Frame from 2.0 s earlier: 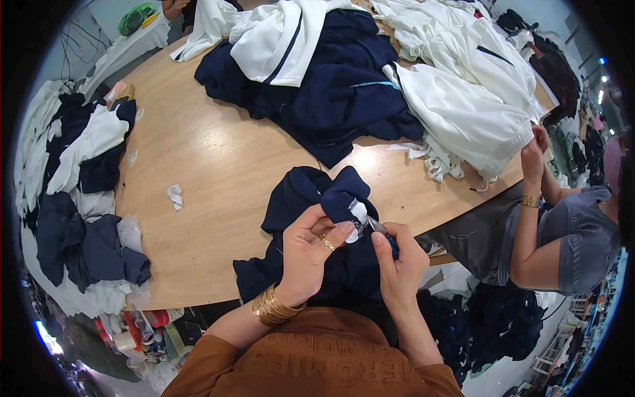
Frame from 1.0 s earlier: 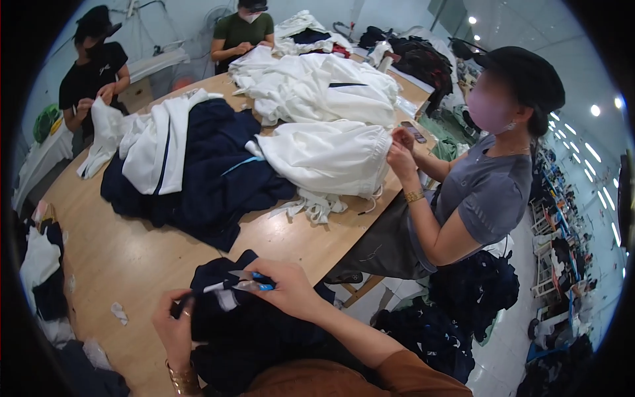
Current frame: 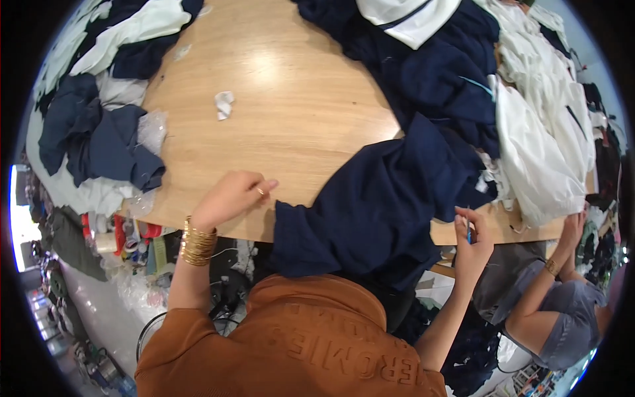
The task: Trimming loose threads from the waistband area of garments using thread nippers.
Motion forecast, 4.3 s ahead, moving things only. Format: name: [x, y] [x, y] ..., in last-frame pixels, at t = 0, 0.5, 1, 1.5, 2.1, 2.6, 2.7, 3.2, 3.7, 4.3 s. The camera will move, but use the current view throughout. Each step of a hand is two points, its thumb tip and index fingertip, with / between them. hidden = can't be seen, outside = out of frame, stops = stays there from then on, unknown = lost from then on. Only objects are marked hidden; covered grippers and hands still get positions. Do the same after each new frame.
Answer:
navy drawstring shorts: [382, 208] [403, 195] [427, 204] [433, 100] [404, 134] [395, 163] [384, 186] [378, 184] stops
blue-handled thread nippers: [468, 230] [330, 237] [394, 196] [595, 106] [594, 159] [527, 168] [513, 170] [447, 237] [420, 250] [419, 249]
left hand: [274, 178]/[262, 191] [298, 213]/[312, 196] [346, 205]/[358, 186] [235, 11]/outside [270, 53]/[287, 47] [367, 125]/[377, 118] [371, 164]/[377, 158] [369, 204]/[378, 201] [367, 209]/[374, 212] [374, 222]/[379, 216]
right hand: [461, 218]/[461, 215] [313, 241]/[337, 205] [383, 211]/[382, 188] [573, 108]/[563, 72] [574, 163]/[573, 145] [518, 164]/[514, 152] [499, 169]/[502, 158] [424, 243]/[413, 232] [408, 247]/[401, 246] [401, 254]/[407, 252]

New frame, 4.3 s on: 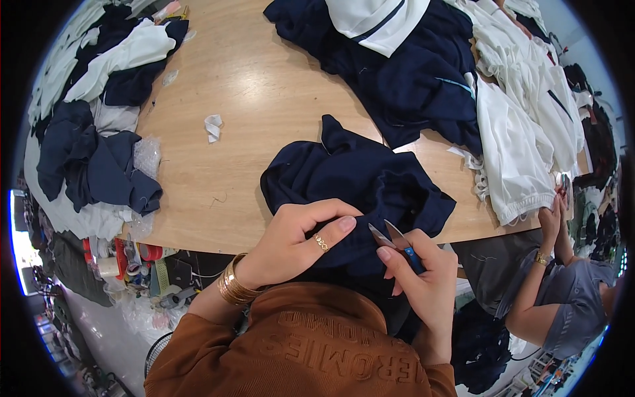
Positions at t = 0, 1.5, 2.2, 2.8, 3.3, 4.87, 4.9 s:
navy drawstring shorts: [355, 189] [395, 190] [390, 194] [366, 178] [393, 190] [343, 178] [343, 178]
blue-handled thread nippers: [399, 245] [384, 228] [323, 231] [364, 231] [334, 214] [375, 213] [375, 213]
left hand: [350, 223]/[356, 218] [333, 203]/[326, 206] [316, 198]/[310, 207] [347, 210]/[343, 208] [317, 188]/[313, 195] [344, 201]/[347, 207] [344, 201]/[347, 207]
right hand: [382, 251]/[388, 249] [376, 233]/[399, 219] [339, 225]/[344, 212] [366, 218]/[367, 202] [344, 209]/[347, 193] [365, 223]/[385, 202] [365, 223]/[385, 201]

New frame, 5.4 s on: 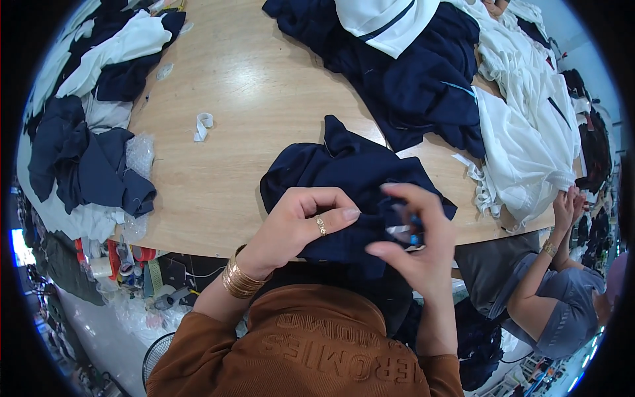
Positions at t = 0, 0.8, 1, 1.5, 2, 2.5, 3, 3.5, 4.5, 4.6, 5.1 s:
navy drawstring shorts: [355, 189] [359, 196] [360, 195] [365, 196] [369, 196] [367, 197] [367, 197] [367, 197] [393, 193] [391, 190] [366, 191]
blue-handled thread nippers: [407, 231] [421, 217] [416, 268] [436, 262] [440, 239] [411, 251] [415, 251] [418, 255] [379, 210] [369, 209] [399, 226]
left hand: [353, 212]/[356, 218] [365, 250]/[364, 231] [372, 247]/[369, 233] [376, 245]/[370, 236] [376, 245]/[382, 229] [377, 252]/[383, 236] [377, 252]/[389, 233] [377, 249]/[385, 225] [343, 180]/[332, 154] [341, 181]/[335, 159] [370, 211]/[348, 204]
right hand: [372, 224]/[390, 209] [386, 217]/[390, 213] [391, 237]/[399, 223] [412, 237]/[414, 234] [420, 237]/[433, 214] [403, 262]/[417, 241] [407, 258]/[423, 244] [408, 265]/[425, 247] [370, 205]/[384, 194] [363, 203]/[376, 190] [383, 210]/[388, 207]

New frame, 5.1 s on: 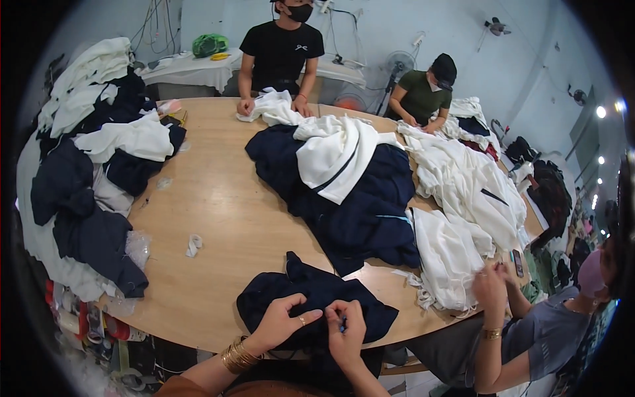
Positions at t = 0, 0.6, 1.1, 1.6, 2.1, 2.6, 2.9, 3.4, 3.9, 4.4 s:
navy drawstring shorts: [316, 300] [309, 296] [307, 299] [304, 297] [307, 296] [330, 300] [323, 294] [304, 299] [306, 298] [311, 298]
blue-handled thread nippers: [342, 322] [377, 318] [354, 328] [345, 329] [349, 326] [323, 325] [355, 323] [344, 329] [354, 329] [352, 331]
left hand: [319, 312]/[304, 309] [319, 302]/[315, 306] [320, 309]/[308, 316] [326, 316]/[312, 324] [327, 315]/[313, 325] [299, 303]/[297, 305] [327, 296]/[314, 313] [319, 300]/[303, 316] [320, 307]/[312, 320] [324, 309]/[319, 317]
right hand: [329, 312]/[332, 309] [370, 313]/[366, 304] [340, 338]/[355, 320] [336, 338]/[352, 324] [339, 335]/[355, 323] [319, 329]/[335, 325] [348, 328]/[362, 322] [335, 335]/[350, 324] [345, 334]/[358, 326] [344, 339]/[360, 330]

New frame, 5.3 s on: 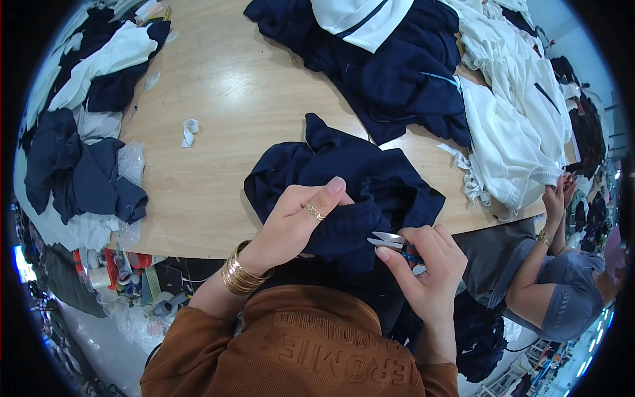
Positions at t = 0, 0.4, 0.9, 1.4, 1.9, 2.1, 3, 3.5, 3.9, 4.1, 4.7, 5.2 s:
navy drawstring shorts: [345, 187] [344, 185] [342, 186] [333, 188] [338, 192] [340, 192] [333, 185] [319, 185] [312, 180] [314, 180] [336, 156] [363, 162]
blue-handled thread nippers: [395, 243] [406, 240] [414, 222] [422, 214] [404, 281] [404, 284] [495, 247] [433, 240] [370, 218] [354, 207] [547, 168] [562, 186]
left hand: [341, 186]/[341, 217] [348, 206]/[353, 219] [344, 214]/[354, 225] [321, 236]/[322, 220] [286, 207]/[285, 207] [284, 210]/[285, 212] [215, 149]/[203, 126] [229, 192]/[225, 153] [240, 197]/[237, 153] [237, 195]/[240, 154] [173, 113]/[195, 91] [164, 104]/[193, 70]
right hand: [381, 250]/[401, 241] [387, 250]/[405, 236] [394, 230]/[388, 207] [375, 227]/[394, 215] [380, 237]/[386, 238] [384, 239]/[390, 246] [488, 246]/[490, 245] [427, 240]/[429, 229] [370, 215]/[366, 187] [358, 211]/[353, 182] [529, 156]/[530, 155] [547, 175]/[548, 168]

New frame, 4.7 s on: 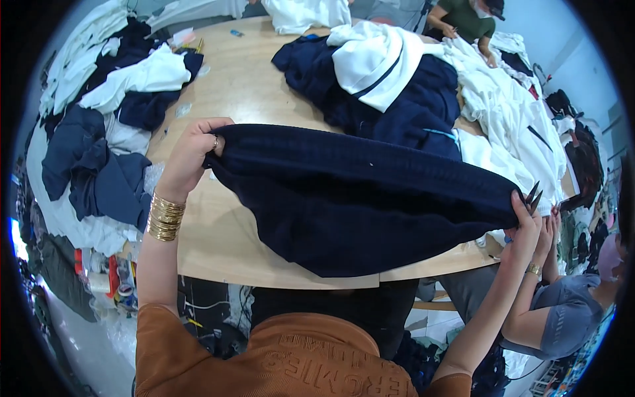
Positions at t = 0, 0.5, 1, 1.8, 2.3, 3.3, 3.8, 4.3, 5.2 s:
navy drawstring shorts: [352, 198] [374, 203] [355, 236] [356, 237] [363, 234] [363, 233] [362, 235] [374, 232] [372, 238]
blue-handled thread nippers: [531, 201] [546, 215] [443, 230] [402, 272] [395, 279] [389, 287] [385, 286] [388, 280] [432, 283]
left hand: [217, 145]/[238, 130] [215, 137]/[241, 113] [301, 215]/[308, 194] [344, 245]/[347, 229] [370, 254]/[359, 242] [373, 256]/[368, 224] [373, 259]/[371, 231] [374, 255]/[375, 233] [365, 247]/[373, 222]
right hand: [514, 193]/[515, 193] [531, 207]/[533, 201] [434, 229]/[441, 221] [388, 264]/[392, 257] [387, 277]/[381, 285] [378, 288]/[379, 293] [376, 290]/[379, 294] [376, 285]/[377, 291] [405, 268]/[408, 262]

